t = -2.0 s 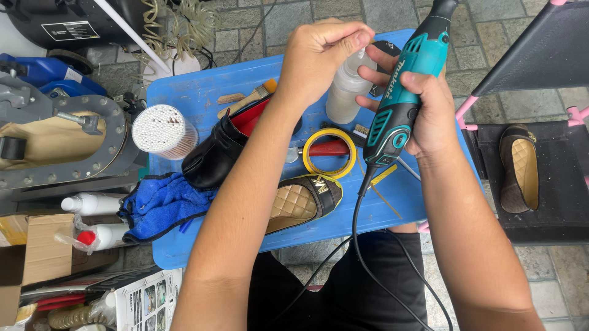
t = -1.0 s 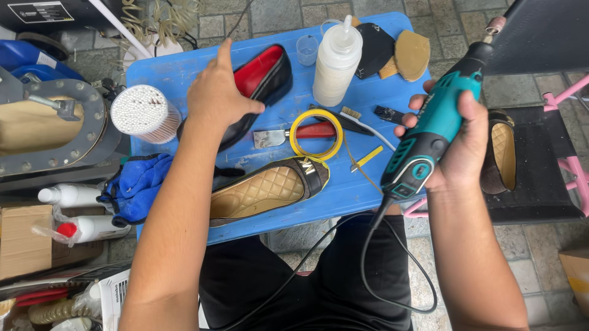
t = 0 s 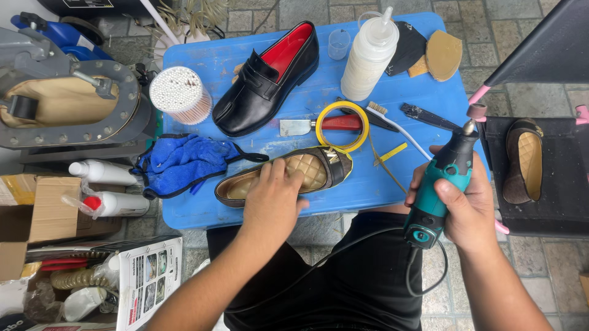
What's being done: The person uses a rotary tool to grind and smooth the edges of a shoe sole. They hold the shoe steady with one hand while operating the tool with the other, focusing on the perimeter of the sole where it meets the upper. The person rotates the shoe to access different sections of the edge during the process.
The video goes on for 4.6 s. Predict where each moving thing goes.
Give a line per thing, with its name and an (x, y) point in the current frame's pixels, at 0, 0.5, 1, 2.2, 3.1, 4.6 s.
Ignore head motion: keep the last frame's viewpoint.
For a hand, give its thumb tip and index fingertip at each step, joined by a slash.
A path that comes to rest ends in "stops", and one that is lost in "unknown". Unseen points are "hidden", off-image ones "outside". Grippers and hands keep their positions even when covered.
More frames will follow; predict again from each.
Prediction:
teal corded rotary tool: (444, 184) (406, 200) (364, 193) (353, 184) (350, 186) (346, 187)
brown flat shoe with yellow taped edge: (283, 177) (271, 178) (278, 192) (280, 185) stops
left hand: (307, 208)/(296, 180) (270, 155)/(284, 136) (296, 179)/(290, 182) (296, 174)/(299, 165) (295, 174)/(298, 167) (291, 172)/(295, 164)
right hand: (440, 184)/(436, 151) (392, 226)/(394, 180) (353, 215)/(355, 171) (342, 203)/(344, 161) (341, 206)/(342, 163) (335, 206)/(336, 165)

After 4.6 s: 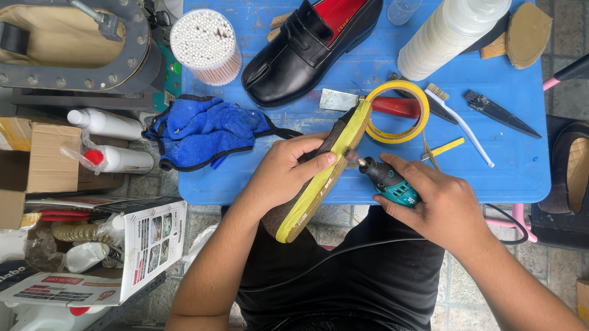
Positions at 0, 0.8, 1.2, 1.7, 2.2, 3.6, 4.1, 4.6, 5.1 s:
teal corded rotary tool: (393, 183) (386, 189) (401, 180) (397, 177) (395, 176) (388, 181) (385, 183) (382, 188) (388, 181)
brown flat shoe with yellow taped edge: (318, 171) (318, 170) (310, 159) (315, 164) (316, 164) (317, 164) (316, 164) (315, 162) (320, 166)
left hand: (334, 158)/(337, 147) (334, 156)/(340, 144) (327, 143)/(321, 145) (334, 149)/(333, 130) (335, 151)/(336, 137) (333, 151)/(336, 139) (333, 149)/(338, 132) (329, 148)/(332, 133) (335, 149)/(341, 139)
right hand: (377, 201)/(386, 157) (373, 210)/(376, 162) (386, 198)/(395, 151) (382, 195)/(391, 148) (381, 194)/(388, 147) (376, 200)/(382, 153) (374, 203)/(377, 156) (373, 209)/(373, 162) (378, 199)/(381, 154)

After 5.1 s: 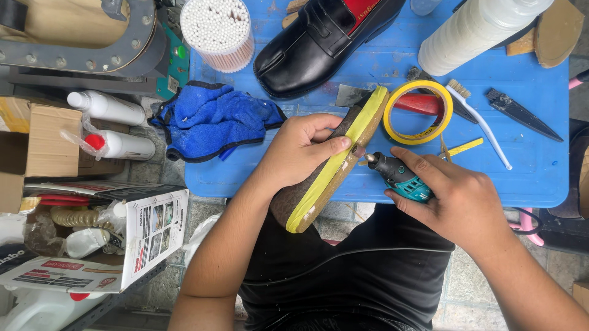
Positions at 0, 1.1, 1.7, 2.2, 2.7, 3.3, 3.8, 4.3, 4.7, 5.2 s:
teal corded rotary tool: (402, 178) (396, 187) (402, 183) (399, 176) (398, 171) (392, 180) (392, 180) (389, 190) (393, 185) (391, 193)
left hand: (348, 143)/(354, 133) (348, 142)/(353, 130) (345, 151)/(346, 124) (338, 147)/(345, 123) (338, 146)/(347, 127) stops
right hand: (390, 196)/(396, 149) (388, 211)/(388, 162) (391, 202)/(396, 154) (389, 194)/(392, 145) (388, 190)/(391, 140) (381, 203)/(381, 151) (384, 201)/(385, 152) (379, 211)/(379, 164) (382, 205)/(385, 156) (380, 215)/(380, 167)

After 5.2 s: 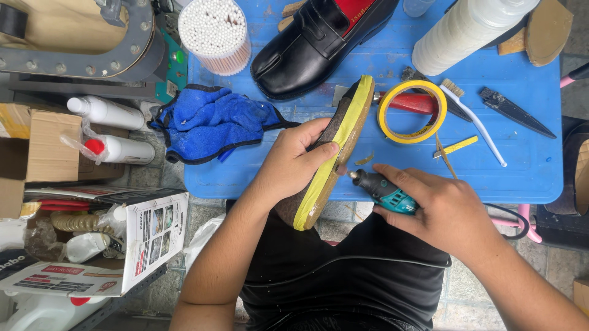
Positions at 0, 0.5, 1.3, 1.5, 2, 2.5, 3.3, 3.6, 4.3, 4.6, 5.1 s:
teal corded rotary tool: (387, 192) (392, 182) (388, 192) (400, 177) (392, 184) (399, 172) (396, 176) (399, 181) (393, 172) (386, 178) (382, 187)
brown flat shoe with yellow taped edge: (328, 154) (329, 151) (328, 152) (329, 151) (329, 152) (329, 151) (330, 151) (328, 142) stops
left hand: (337, 146)/(346, 127) (339, 144)/(349, 124) (339, 146)/(348, 127) (339, 145)/(349, 122) (339, 144)/(348, 125) (339, 144)/(348, 120) (338, 145)/(347, 121) (339, 135)/(341, 109) (332, 147)/(333, 126) stops
right hand: (377, 214)/(376, 167) (382, 204)/(383, 153) (376, 216)/(376, 165) (388, 196)/(393, 149) (381, 206)/(382, 158) (385, 192)/(393, 144) (384, 197)/(389, 148) (388, 201)/(394, 154) (381, 193)/(387, 144) (377, 200)/(377, 149) (371, 210)/(371, 160)

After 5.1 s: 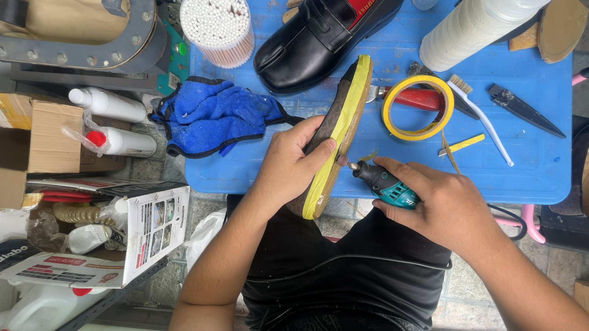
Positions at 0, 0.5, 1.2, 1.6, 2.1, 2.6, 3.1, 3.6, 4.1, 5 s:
teal corded rotary tool: (387, 185) (391, 180) (409, 179) (399, 173) (395, 180) (390, 186) (401, 173) (398, 176) (391, 190) (397, 174)
right hand: (376, 208)/(377, 157) (380, 202)/(381, 153) (394, 202)/(403, 152) (387, 196)/(391, 145) (384, 202)/(388, 152) (380, 209)/(379, 161) (391, 195)/(395, 146) (387, 196)/(391, 148) (381, 213)/(380, 165) (388, 198)/(389, 148)

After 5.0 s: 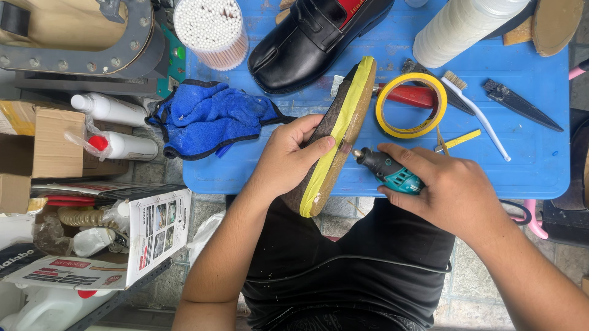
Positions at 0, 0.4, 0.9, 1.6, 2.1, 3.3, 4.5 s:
teal corded rotary tool: (392, 172) (396, 166) (407, 176) (392, 167) (389, 170) (384, 174) (388, 163)
brown flat shoe with yellow taped edge: (331, 137) (331, 137) (334, 135) (337, 113) stops
left hand: (334, 141)/(337, 121) (334, 141)/(337, 122) (322, 155)/(318, 151) (328, 141)/(326, 127) (326, 140)/(324, 128) stops
right hand: (383, 196)/(383, 146) (385, 190)/(388, 141) (392, 201)/(399, 150) (381, 192)/(382, 143) (381, 196)/(378, 144) (373, 197)/(374, 149) (377, 185)/(379, 136)

